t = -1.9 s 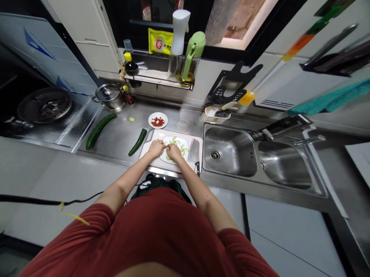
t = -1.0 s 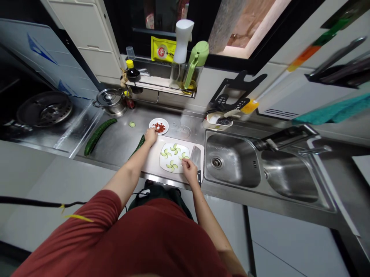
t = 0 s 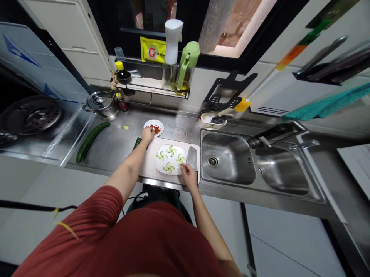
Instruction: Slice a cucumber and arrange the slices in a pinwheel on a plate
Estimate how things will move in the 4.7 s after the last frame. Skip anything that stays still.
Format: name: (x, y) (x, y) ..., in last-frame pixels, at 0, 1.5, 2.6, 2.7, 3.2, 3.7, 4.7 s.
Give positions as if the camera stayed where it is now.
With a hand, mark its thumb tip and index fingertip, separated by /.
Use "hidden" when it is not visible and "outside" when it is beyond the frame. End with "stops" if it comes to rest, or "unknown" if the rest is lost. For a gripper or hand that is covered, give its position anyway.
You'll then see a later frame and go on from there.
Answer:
small red chili piece: (154, 129) (178, 147) (176, 149) (175, 148) stops
left hand: (154, 131)/(154, 131) (173, 144)/(174, 144) (169, 146)/(169, 145) (169, 146)/(169, 145) (169, 148)/(170, 148) stops
right hand: (182, 167)/(181, 165) (177, 144)/(176, 144) (176, 147)/(175, 148) stops

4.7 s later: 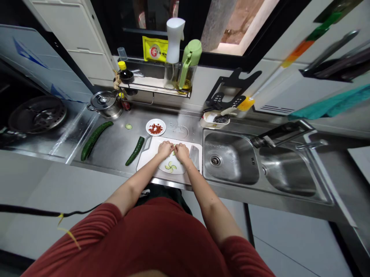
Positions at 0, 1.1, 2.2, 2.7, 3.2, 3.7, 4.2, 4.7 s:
small red chili piece: hidden hidden hidden hidden hidden (154, 128) (180, 149) (184, 155)
left hand: (173, 148)/(173, 149) (170, 147)/(172, 145) (154, 133)/(154, 133) (157, 132)/(154, 132) (156, 132)/(154, 131) (154, 127)/(153, 126) (180, 151)/(179, 146) (186, 158)/(185, 153)
right hand: (176, 148)/(175, 149) (177, 148)/(176, 149) (183, 161)/(181, 162) (184, 165)/(182, 166) (186, 166)/(183, 167) (185, 165)/(183, 166) (186, 157)/(184, 155) (186, 157)/(183, 157)

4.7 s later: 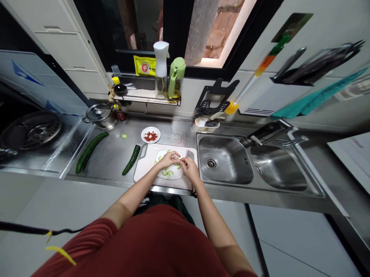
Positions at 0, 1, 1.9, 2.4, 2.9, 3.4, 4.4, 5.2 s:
left hand: (181, 162)/(180, 158) (173, 160)/(175, 158) (174, 166)/(178, 165) (175, 166)/(178, 165) (175, 166)/(177, 165) (175, 166)/(178, 164) (170, 161)/(172, 158) (148, 140)/(149, 139)
right hand: (181, 162)/(179, 161) (183, 161)/(182, 162) (180, 163)/(179, 164) (180, 162)/(179, 162) (180, 162)/(179, 162) (180, 162)/(179, 162) (179, 166)/(177, 165) (182, 170)/(179, 170)

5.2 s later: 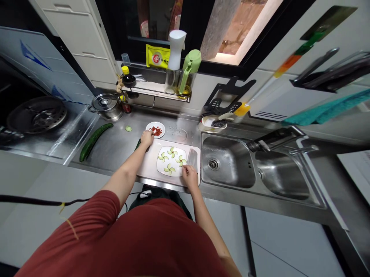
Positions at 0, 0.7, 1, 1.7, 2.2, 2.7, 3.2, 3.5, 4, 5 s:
small red chili piece: hidden hidden (155, 129) (164, 137) (176, 155) (176, 157) (170, 168) stops
left hand: (153, 135)/(154, 134) (154, 133)/(154, 133) (157, 127)/(157, 129) (165, 133)/(164, 134) (176, 153)/(174, 153) (174, 156)/(174, 156) (167, 166)/(169, 165) stops
right hand: (184, 168)/(182, 167) (186, 169)/(183, 167) (185, 168)/(182, 167) (181, 162)/(179, 160) (178, 156)/(176, 155) (177, 158)/(176, 159) (172, 168)/(172, 171) stops

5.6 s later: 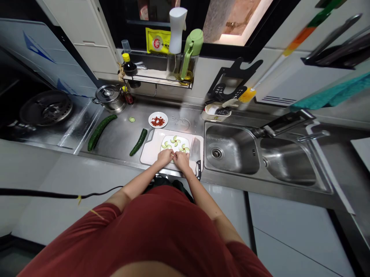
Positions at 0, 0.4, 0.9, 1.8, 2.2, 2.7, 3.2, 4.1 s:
left hand: (171, 156)/(173, 155) (172, 155)/(173, 155) (171, 154)/(173, 154) (159, 132)/(160, 130) (152, 125)/(153, 123) (154, 124)/(154, 122) (155, 123)/(153, 122) (156, 120)/(155, 120)
right hand: (175, 155)/(175, 157) (175, 156)/(175, 158) (175, 156)/(174, 157) (183, 152)/(181, 153) stops

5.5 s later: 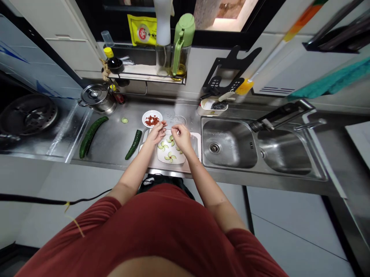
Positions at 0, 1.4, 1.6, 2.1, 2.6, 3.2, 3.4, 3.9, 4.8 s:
small red chili piece: (165, 124) (166, 141) (165, 144) stops
left hand: (164, 122)/(165, 121) (159, 137)/(159, 136) (159, 141)/(159, 139) (161, 147)/(160, 142) stops
right hand: (173, 129)/(172, 130) (168, 141)/(167, 142) (167, 144)/(166, 145) stops

